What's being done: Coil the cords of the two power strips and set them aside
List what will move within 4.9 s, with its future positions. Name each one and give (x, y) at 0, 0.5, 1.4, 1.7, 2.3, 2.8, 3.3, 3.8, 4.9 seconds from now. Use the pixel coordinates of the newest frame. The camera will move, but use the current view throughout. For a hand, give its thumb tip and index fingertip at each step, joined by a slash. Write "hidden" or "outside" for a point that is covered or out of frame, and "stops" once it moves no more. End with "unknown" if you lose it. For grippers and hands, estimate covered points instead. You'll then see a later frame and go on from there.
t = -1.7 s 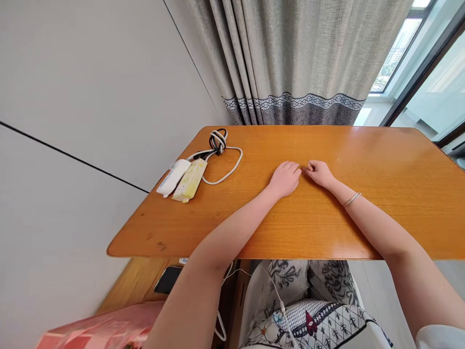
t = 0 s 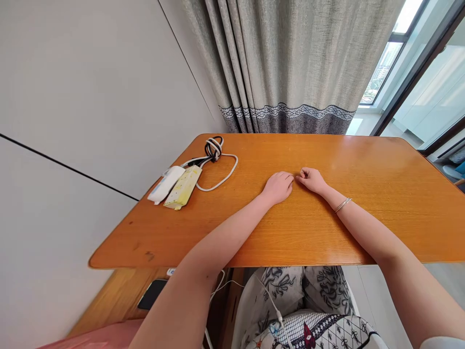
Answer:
yellowed power strip with black cord: (182, 187) (182, 187) (182, 187) (184, 188) (221, 180) (257, 186) (256, 187) (250, 195) (252, 198)
white power strip with white cord: (166, 184) (166, 184) (166, 184) (166, 185) (218, 168) (256, 171) (255, 172) (253, 173) (258, 176)
left hand: (290, 184)/(293, 183) (286, 183)/(291, 181) (227, 159)/(205, 148) (225, 155)/(208, 146) (266, 170)/(264, 160) (293, 173)/(296, 170) (302, 177)/(297, 173) (300, 187)/(292, 172) (299, 192)/(307, 192)
right hand: (297, 178)/(304, 178) (300, 177)/(306, 179) (301, 179)/(303, 180) (301, 178)/(303, 180) (295, 173)/(297, 173) (297, 172)/(311, 156) (306, 172)/(312, 158) (303, 173)/(313, 165) (316, 161)/(312, 162)

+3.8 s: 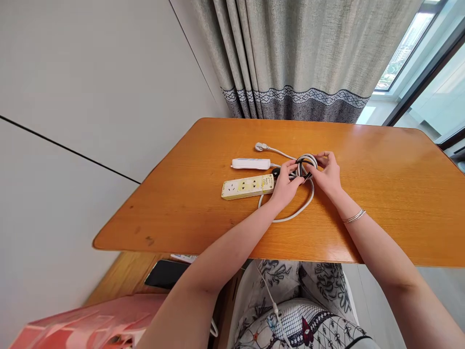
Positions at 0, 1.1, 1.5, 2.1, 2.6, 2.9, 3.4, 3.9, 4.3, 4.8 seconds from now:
yellowed power strip with black cord: (248, 187) (249, 190) (250, 189) (241, 189) stops
left hand: (302, 179)/(295, 163) (301, 185)/(310, 185) (302, 189)/(318, 180) (286, 170)/(292, 150) (292, 170)/(294, 167) (292, 172)/(294, 170) (273, 160)/(275, 154) (294, 180)/(296, 177) (298, 182)/(302, 172) (296, 172)/(293, 179)
right hand: (307, 165)/(318, 157) (322, 152)/(317, 153) (315, 162)/(310, 149) (306, 176)/(302, 175) (361, 145)/(360, 146) (369, 143)/(367, 143) (356, 159)/(361, 146) (357, 161)/(360, 153) (354, 159)/(358, 153) (360, 148)/(365, 153)

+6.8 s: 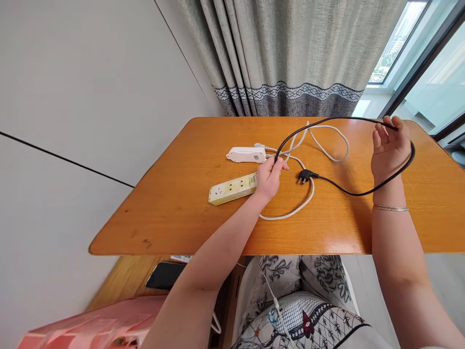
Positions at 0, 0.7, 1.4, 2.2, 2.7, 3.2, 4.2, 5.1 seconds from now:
yellowed power strip with black cord: (234, 189) (252, 173) (281, 175) (272, 161) (289, 183) (286, 184) (283, 187) (271, 180)
left hand: (283, 156)/(283, 169) (246, 84)/(258, 119) (265, 75)/(272, 110) (250, 67)/(262, 108) (308, 101)/(289, 137) (307, 102)/(296, 139) (315, 97)/(299, 141) (172, 62)/(204, 101)
right hand: (399, 127)/(392, 120) (326, 149)/(326, 135) (315, 105)/(313, 125) (305, 164)/(304, 151) (289, 159)/(289, 163) (321, 133)/(325, 137) (315, 122)/(314, 124) (292, 142)/(284, 143)

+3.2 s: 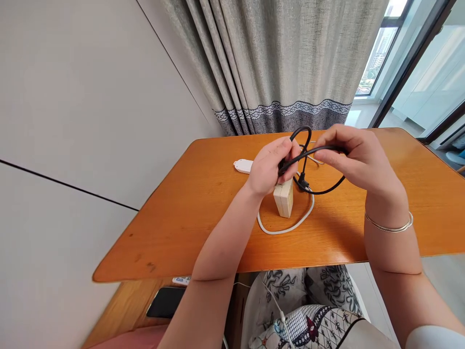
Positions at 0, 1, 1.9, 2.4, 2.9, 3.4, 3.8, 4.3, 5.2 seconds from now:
yellowed power strip with black cord: (283, 198) (281, 201) (270, 194) (274, 192) (276, 184) (273, 176) (264, 178) (274, 200) (277, 205)
left hand: (296, 127)/(290, 157) (302, 122)/(292, 158) (183, 104)/(210, 133) (221, 99)/(248, 134) (244, 105)/(266, 138) (222, 107)/(254, 113) (225, 112)/(249, 134) (297, 130)/(287, 160) (292, 118)/(289, 156)
right hand: (310, 152)/(315, 154) (304, 142)/(304, 142) (286, 159)/(280, 160) (307, 139)/(296, 127) (291, 170)/(281, 143) (291, 187)/(280, 166) (291, 173)/(280, 157) (293, 161)/(286, 157) (310, 150)/(299, 144)

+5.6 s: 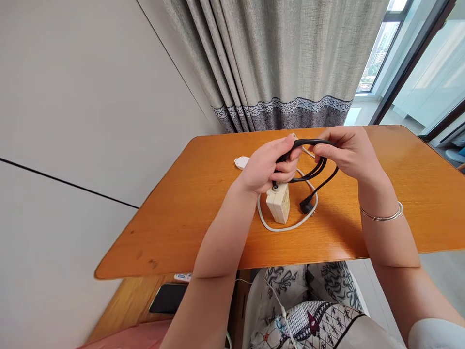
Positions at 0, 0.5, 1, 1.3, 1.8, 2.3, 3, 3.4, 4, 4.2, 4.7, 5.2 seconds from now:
yellowed power strip with black cord: (278, 203) (277, 205) (280, 206) (286, 202) (272, 191) (274, 183) (275, 197) (280, 202) (293, 204) (283, 202) (281, 199) (279, 180)
left hand: (304, 121)/(290, 156) (306, 120)/(287, 159) (298, 115)/(292, 160) (269, 102)/(278, 151) (199, 87)/(226, 131) (247, 114)/(264, 131) (295, 135)/(301, 138) (313, 175)/(310, 163) (268, 109)/(277, 143) (277, 110)/(288, 138) (290, 113)/(294, 131) (233, 93)/(260, 109)
right hand: (304, 147)/(315, 157) (306, 140)/(318, 163) (315, 130)/(310, 160) (317, 122)/(290, 138) (288, 174)/(282, 164) (307, 169)/(288, 153) (306, 173)/(286, 164) (290, 171)/(287, 150) (306, 123)/(293, 141) (327, 109)/(296, 143) (326, 111)/(297, 133) (278, 162)/(264, 150)

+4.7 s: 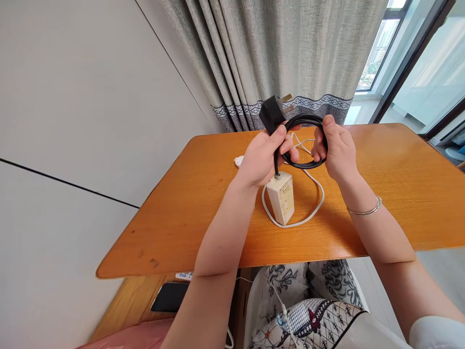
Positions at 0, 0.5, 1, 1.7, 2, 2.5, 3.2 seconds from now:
yellowed power strip with black cord: (281, 198) (279, 178) (282, 166) (312, 133) (308, 137) (304, 138) (317, 132)
left hand: (290, 111)/(295, 130) (233, 91)/(260, 107) (216, 90)/(235, 106) (294, 130)/(297, 135) (297, 134)/(302, 138) (291, 136)/(300, 140) (291, 139)/(295, 139)
right hand: (326, 108)/(297, 131) (279, 161)/(264, 149) (304, 183)/(292, 168) (331, 118)/(343, 75) (305, 132)/(311, 111) (299, 139)/(303, 130) (314, 128)/(318, 129)

